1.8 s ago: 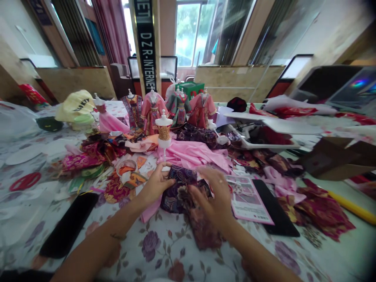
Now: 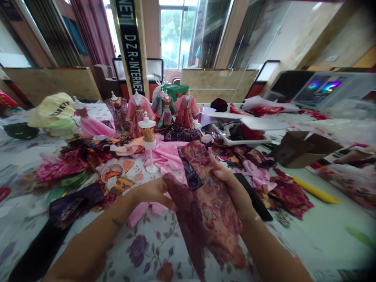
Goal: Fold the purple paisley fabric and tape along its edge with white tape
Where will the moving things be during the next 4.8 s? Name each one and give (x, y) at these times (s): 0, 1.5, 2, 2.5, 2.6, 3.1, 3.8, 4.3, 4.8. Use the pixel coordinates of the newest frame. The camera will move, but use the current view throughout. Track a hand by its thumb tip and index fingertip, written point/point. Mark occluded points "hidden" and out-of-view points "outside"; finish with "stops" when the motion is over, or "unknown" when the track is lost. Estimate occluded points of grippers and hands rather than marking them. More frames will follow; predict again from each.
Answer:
purple paisley fabric piece: (206, 204) (161, 221) (156, 202) (166, 213) (167, 220) (169, 221) (169, 220) (168, 217) (167, 199)
left hand: (175, 210)/(183, 199) (144, 185)/(150, 164) (129, 181)/(134, 163) (141, 183)/(145, 175) (140, 184)/(143, 178) (124, 202)/(133, 195) (124, 216)/(140, 206) (132, 226)/(146, 221) (144, 194)/(145, 196)
right hand: (214, 171)/(202, 166) (189, 186)/(164, 203) (202, 213)/(199, 202) (197, 189)/(192, 189) (194, 193)/(192, 187) (207, 205)/(204, 187) (210, 212)/(199, 200) (202, 229)/(188, 220) (190, 196)/(193, 200)

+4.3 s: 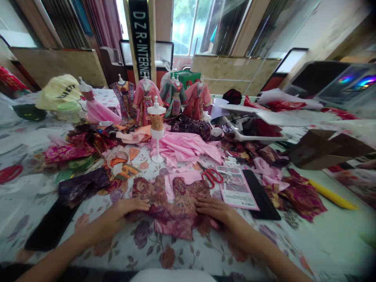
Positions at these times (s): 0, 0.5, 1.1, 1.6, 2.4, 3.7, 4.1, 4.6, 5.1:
purple paisley fabric piece: (173, 207) (172, 189) (174, 188) (173, 186) (171, 203) (179, 184) (176, 176) (180, 174) (177, 179)
left hand: (137, 212)/(151, 208) (149, 183)/(150, 184) (152, 198)/(165, 190) (152, 196)/(164, 189) (162, 188)/(155, 192) (176, 174)/(182, 164) (171, 175)/(181, 158) (179, 172)/(182, 152) (175, 172)/(170, 147)
right hand: (207, 221)/(193, 212) (196, 188)/(199, 193) (200, 188)/(199, 178) (194, 202)/(186, 189) (190, 203)/(191, 200) (182, 166)/(184, 172) (180, 175)/(177, 167) (179, 166)/(174, 166) (178, 181)/(171, 165)

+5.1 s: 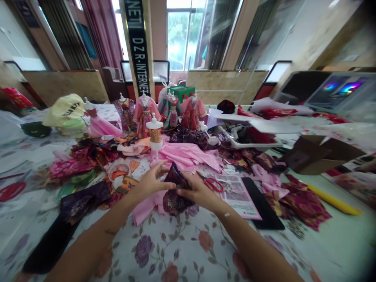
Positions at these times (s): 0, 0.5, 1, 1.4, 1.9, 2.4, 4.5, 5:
purple paisley fabric piece: (176, 190) (173, 193) (171, 184) (174, 188) (174, 178) (127, 184) (91, 195) (91, 195)
purple paisley fabric cutout: hidden hidden hidden hidden hidden hidden (115, 119) (129, 144)
left hand: (173, 183)/(168, 159) (170, 180)/(168, 175) (169, 187)/(168, 172) (174, 199)/(170, 172) (182, 204)/(197, 194) (118, 179)/(118, 167) (95, 107)/(98, 101) unknown
right hand: (177, 192)/(170, 177) (175, 188)/(177, 193) (177, 184)/(176, 187) (178, 180)/(175, 184) (181, 178)/(180, 178) (174, 194)/(163, 190) (186, 193)/(182, 194) (185, 193)/(181, 194)

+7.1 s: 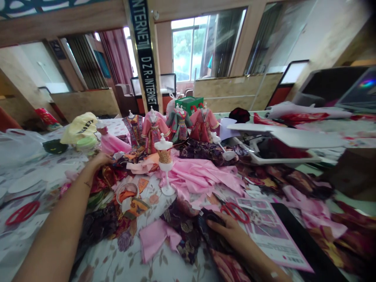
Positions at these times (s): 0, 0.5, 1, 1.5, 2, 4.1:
purple paisley fabric cutout: (197, 231) (197, 232) (198, 232) (201, 234) (207, 245) (141, 197)
purple paisley fabric scrap: hidden (120, 135) (116, 132) (114, 129) (123, 161) hidden
right hand: (206, 221)/(203, 221) (207, 222)/(202, 220) (207, 221)/(203, 221) (209, 221)/(205, 221) (215, 231)/(209, 232) (198, 224)/(191, 200)

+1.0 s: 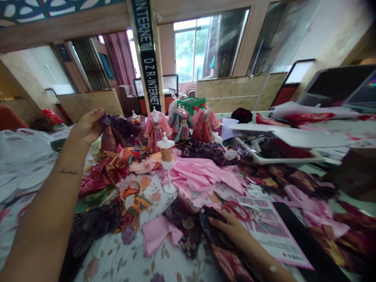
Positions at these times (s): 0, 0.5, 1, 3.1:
purple paisley fabric cutout: (199, 227) (201, 229) (207, 238) (144, 190)
purple paisley fabric scrap: (120, 131) (118, 128) (126, 158) hidden
left hand: (104, 112)/(103, 112) (107, 122)/(108, 122) (132, 152)/(132, 151) (151, 183)/(153, 178)
right hand: (207, 217)/(203, 217) (209, 217)/(206, 217) (214, 225)/(209, 227) (198, 218)/(192, 196)

